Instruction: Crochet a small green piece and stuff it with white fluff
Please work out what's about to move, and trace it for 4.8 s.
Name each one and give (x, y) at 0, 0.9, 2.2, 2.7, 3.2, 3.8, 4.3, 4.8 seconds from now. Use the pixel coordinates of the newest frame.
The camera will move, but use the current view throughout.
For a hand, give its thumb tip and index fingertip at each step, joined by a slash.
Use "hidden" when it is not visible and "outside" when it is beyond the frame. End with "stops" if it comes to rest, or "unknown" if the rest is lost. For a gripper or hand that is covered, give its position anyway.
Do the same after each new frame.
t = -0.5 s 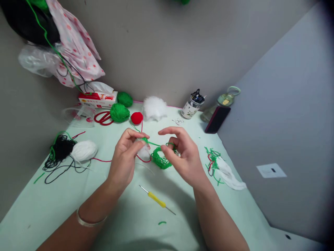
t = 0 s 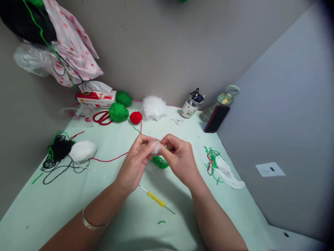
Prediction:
small green crochet piece: hidden hidden (149, 142) (150, 143) (150, 143) (155, 140) (149, 143) (157, 139)
small tuft of white fluff: (156, 147) (149, 145) (150, 149) (152, 145) (146, 145) (154, 145) (147, 149) (154, 143)
left hand: (156, 143)/(154, 142) (155, 146)/(153, 141) (150, 140)/(148, 139) (153, 140)/(150, 141) (152, 142)/(148, 141) (154, 142)/(153, 138) (150, 142)/(146, 142) (157, 143)/(152, 141)
right hand: (157, 146)/(162, 153) (152, 146)/(157, 154) (161, 149)/(166, 152) (155, 146)/(157, 153) (151, 150)/(153, 160) (155, 143)/(160, 152) (150, 153)/(150, 160) (157, 143)/(161, 151)

